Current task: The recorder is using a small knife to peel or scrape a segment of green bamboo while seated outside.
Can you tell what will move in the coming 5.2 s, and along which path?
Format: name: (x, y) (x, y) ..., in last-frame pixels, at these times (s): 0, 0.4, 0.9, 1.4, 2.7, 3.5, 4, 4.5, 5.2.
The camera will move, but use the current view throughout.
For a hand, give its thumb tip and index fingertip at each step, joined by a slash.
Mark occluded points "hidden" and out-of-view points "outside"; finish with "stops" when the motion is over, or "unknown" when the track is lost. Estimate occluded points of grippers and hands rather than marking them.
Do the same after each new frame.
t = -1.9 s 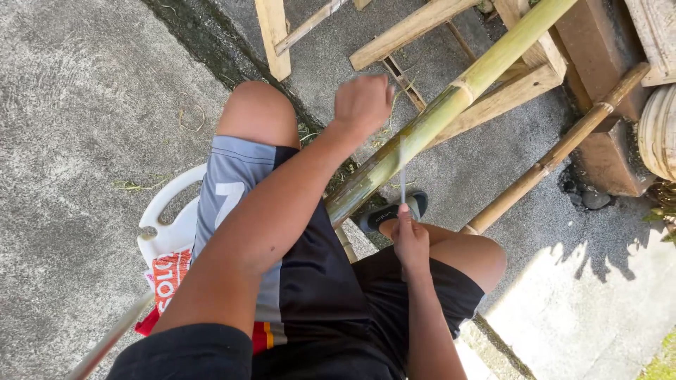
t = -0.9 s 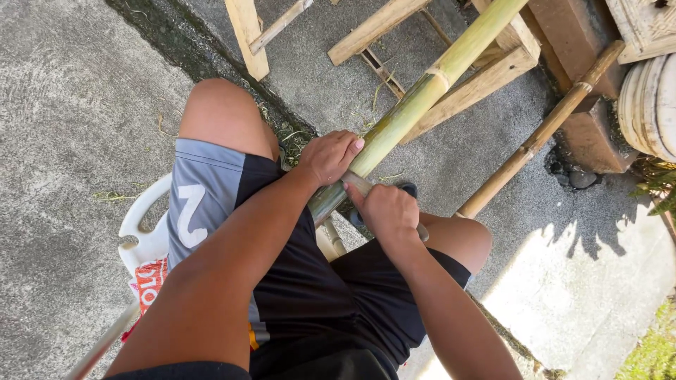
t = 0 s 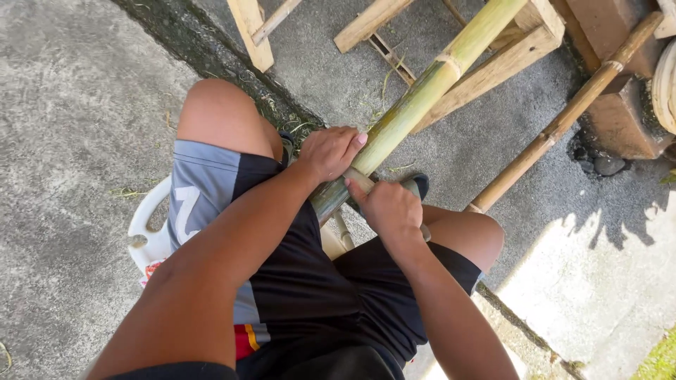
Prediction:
knife with dark handle: (364, 184) (367, 177) (366, 182) (368, 177) (394, 138) (415, 110) (437, 84) (445, 77) (437, 154)
left hand: (364, 133)/(358, 137) (367, 130)/(356, 142) (368, 134)/(355, 144) (370, 128)/(359, 141) (397, 89)/(381, 107) (421, 56)/(410, 72) (440, 33)/(425, 56) (455, 17)/(440, 37) (382, 96)/(373, 88)
right hand: (348, 184)/(381, 207) (349, 179)/(383, 201) (348, 179)/(378, 203) (349, 177)/(380, 202) (377, 133)/(409, 160) (398, 102)/(431, 131) (419, 80)/(453, 110) (427, 69)/(458, 106) (440, 146)/(429, 159)

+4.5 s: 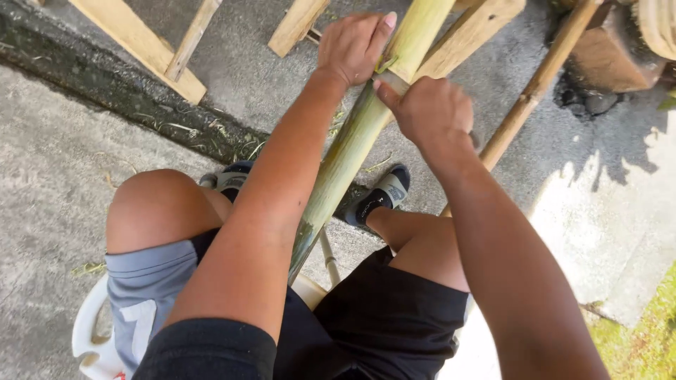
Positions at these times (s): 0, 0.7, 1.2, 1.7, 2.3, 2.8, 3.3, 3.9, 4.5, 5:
knife with dark handle: (399, 85) (413, 167) (409, 166) (391, 155) (368, 216) (368, 207) (391, 141) (379, 173) (401, 119) (405, 108)
left hand: (392, 12)/(383, 33) (327, 141)/(316, 132) (354, 140)/(342, 140) (392, 138)/(387, 120) (353, 172)/(346, 164) (358, 158)/(355, 144) (385, 85)/(379, 73) (371, 116)/(366, 88) (399, 56)/(395, 34) (402, 53)/(399, 29)
right hand: (374, 88)/(422, 117) (415, 156)/(406, 177) (408, 153)/(388, 172) (380, 189)/(390, 203) (356, 230)/(387, 236) (358, 218)/(390, 233) (380, 146)/(411, 173) (373, 174)/(404, 199) (390, 125)/(417, 149) (393, 122)/(420, 148)

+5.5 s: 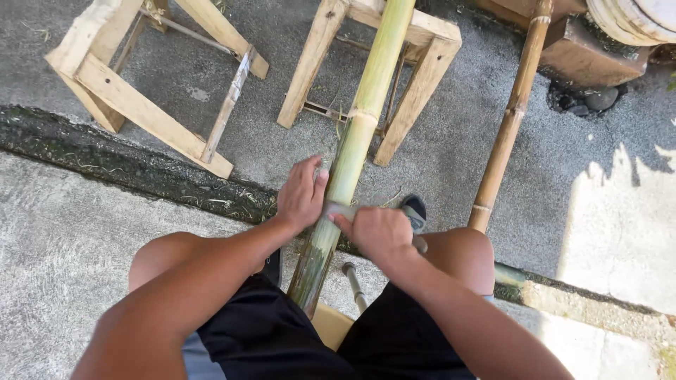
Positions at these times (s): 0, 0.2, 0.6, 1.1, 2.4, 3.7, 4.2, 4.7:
knife with dark handle: (346, 213) (351, 180) (357, 178) (362, 174) (359, 193) (356, 217) (357, 223) (357, 223)
left hand: (323, 168)/(317, 153) (329, 139)/(324, 126) (337, 136)/(330, 121) (340, 132)/(333, 117) (340, 141)/(331, 124) (336, 172)/(328, 150) (339, 182)/(331, 158) (339, 181)/(332, 156)
right hand: (331, 216)/(367, 224) (336, 189)/(374, 202) (343, 190)/(382, 207) (347, 187)/(388, 207) (349, 188)/(387, 206) (345, 217)/(379, 230) (345, 225)/(380, 237) (346, 226)/(382, 236)

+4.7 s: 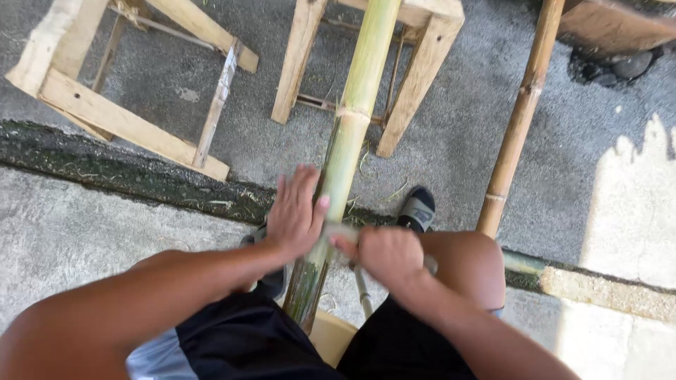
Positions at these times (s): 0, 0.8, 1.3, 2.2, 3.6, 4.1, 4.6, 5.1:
knife with dark handle: (348, 233) (349, 201) (352, 185) (363, 171) (402, 132) (445, 134) (352, 157) (361, 143)
left hand: (325, 190)/(317, 162) (324, 168)/(314, 138) (332, 156)/(325, 125) (347, 146)/(338, 110) (328, 148)/(301, 119) (395, 208)/(380, 207) (314, 103)/(314, 113) (330, 74)/(342, 110)
right hand: (335, 238)/(376, 244) (333, 215)/(377, 227) (338, 200)/(381, 215) (346, 187)/(385, 203) (396, 147)/(397, 181) (425, 134)/(426, 154) (346, 171)/(379, 182) (355, 151)/(383, 171)

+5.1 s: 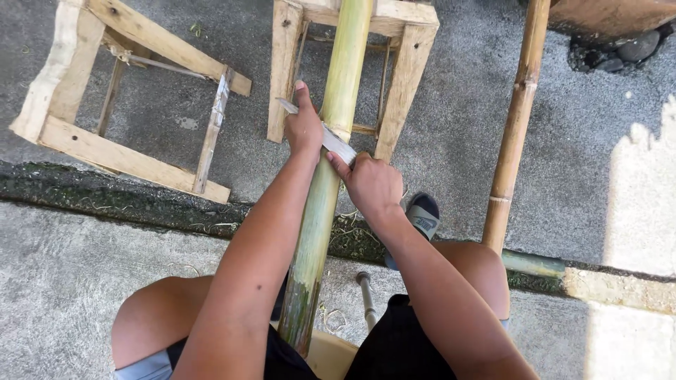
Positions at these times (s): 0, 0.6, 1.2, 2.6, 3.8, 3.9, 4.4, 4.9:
knife with dark handle: (338, 146) (390, 116) (322, 242) (339, 226) (336, 182) (333, 259) (336, 228) (326, 225)
green bamboo pole: (330, 158) (330, 158) (323, 180) (328, 164) (328, 170) stops
left hand: (302, 78)/(320, 113) (334, 295)/(324, 253) (348, 351)/(331, 312) (371, 359)/(373, 337) (380, 367)/(382, 344) (382, 366)/(384, 341) (381, 364)/(387, 340) (382, 363)/(385, 336)
right hand: (329, 154)/(362, 172) (391, 121)/(383, 157) (331, 263)/(365, 262) (340, 232)/(369, 223) (346, 209)/(377, 204) (341, 250)/(370, 236) (339, 235)/(367, 223) (326, 231)/(362, 222)

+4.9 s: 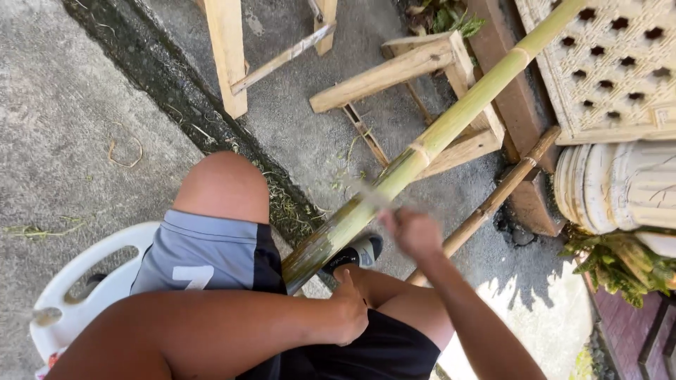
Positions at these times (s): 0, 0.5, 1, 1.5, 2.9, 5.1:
knife with dark handle: (380, 204) (399, 182) (446, 200) (427, 224) (441, 190) (425, 184)
left hand: (342, 333)/(348, 314) (341, 337)/(347, 319) (370, 265)/(382, 238) (371, 223)/(363, 216) (379, 229)/(356, 203) unknown
right hand: (385, 209)/(405, 223) (396, 201)/(416, 214) (443, 201)/(422, 219) (427, 213)/(415, 228) (416, 181)/(415, 193) (406, 171)/(404, 178)

